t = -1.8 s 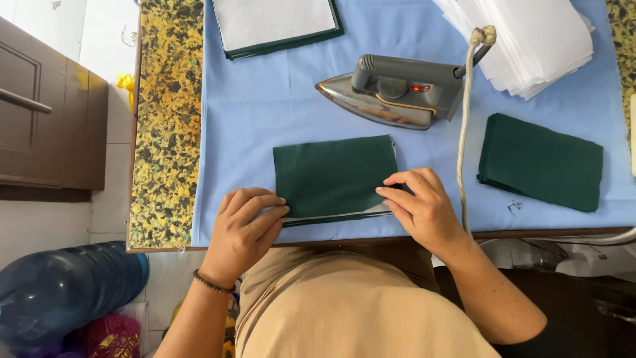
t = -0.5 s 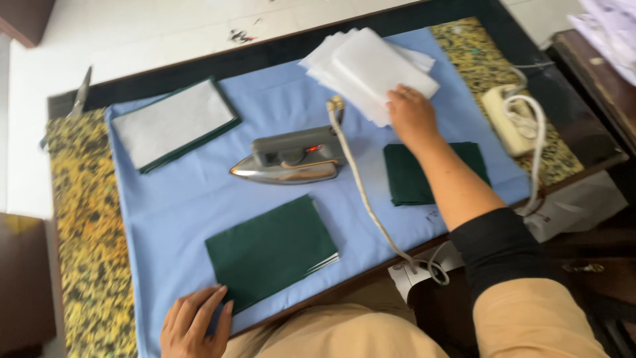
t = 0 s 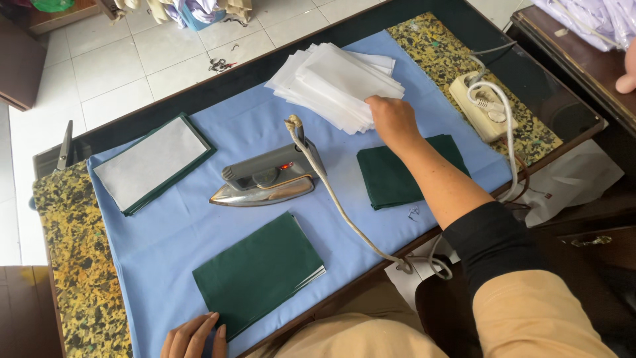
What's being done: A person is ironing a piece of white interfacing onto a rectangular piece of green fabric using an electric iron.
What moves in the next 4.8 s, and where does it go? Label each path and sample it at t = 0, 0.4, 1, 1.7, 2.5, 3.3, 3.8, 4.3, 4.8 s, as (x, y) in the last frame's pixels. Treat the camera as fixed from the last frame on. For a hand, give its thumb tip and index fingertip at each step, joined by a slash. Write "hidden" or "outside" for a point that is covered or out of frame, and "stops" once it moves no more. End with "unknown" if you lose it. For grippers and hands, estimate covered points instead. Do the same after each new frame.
grey electric iron: (266, 180) (266, 180) (266, 180) (266, 180) (266, 180) (266, 180) (260, 186) (257, 243) (259, 252)
white interfacing sheet: (353, 76) (348, 80) (353, 84) (257, 180) (240, 284) (235, 287) (238, 289) (232, 298) (228, 305)
left hand: (222, 327)/(218, 317) (221, 329)/(220, 319) (226, 314)/(218, 298) (192, 311)/(213, 288) (227, 311)/(220, 301) (223, 312)/(216, 304) (225, 313)/(217, 303) (227, 311)/(217, 302) (224, 318)/(221, 303)
right hand: (380, 114)/(372, 115) (371, 111)/(379, 112) (385, 103)/(385, 104) (336, 195)/(317, 194) (292, 285)/(278, 288) (302, 285)/(284, 285) (242, 189)/(251, 163) (216, 260)/(240, 230) (229, 267)/(254, 243)

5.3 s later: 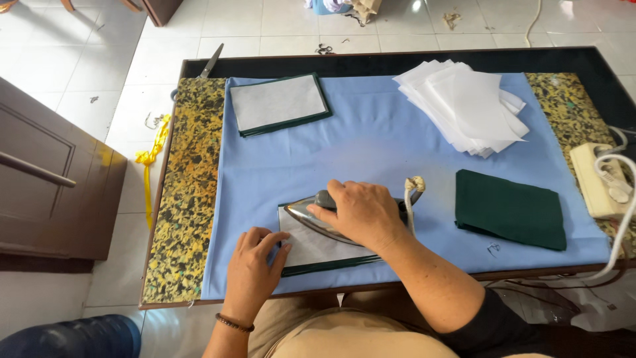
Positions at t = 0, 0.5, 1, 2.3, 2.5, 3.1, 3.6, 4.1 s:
grey electric iron: (343, 214) (342, 215) (346, 215) (321, 216) (316, 228) (314, 249) (298, 214) (302, 215)
white interfacing sheet: (318, 245) (320, 239) (313, 236) (298, 251) stops
left hand: (288, 253)/(288, 242) (289, 250)/(289, 235) (288, 250)/(287, 235) (27, 287)/(28, 303) (161, 254)/(125, 237) (182, 247)/(163, 240) (183, 249)/(164, 240) (293, 279)/(294, 267)
right hand: (313, 214)/(344, 207) (311, 218)/(343, 206) (315, 216)/(349, 204) (288, 225)/(320, 212) (282, 244)/(312, 226) (288, 285)/(305, 265) (265, 225)/(291, 208) (267, 226)/(294, 203)

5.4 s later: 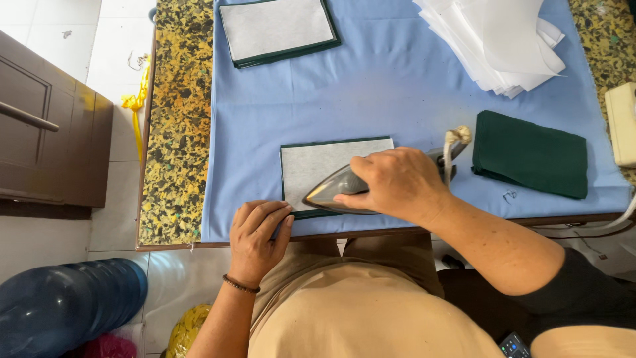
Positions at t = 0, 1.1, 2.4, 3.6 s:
grey electric iron: (373, 183) (314, 162) (364, 165) (332, 192)
left hand: (289, 220)/(290, 214) (291, 214)/(246, 183) (292, 215)/(253, 183) (236, 221)/(211, 211)
right hand: (342, 206)/(370, 186) (279, 176)/(308, 157) (332, 182)/(364, 162) (302, 220)/(326, 199)

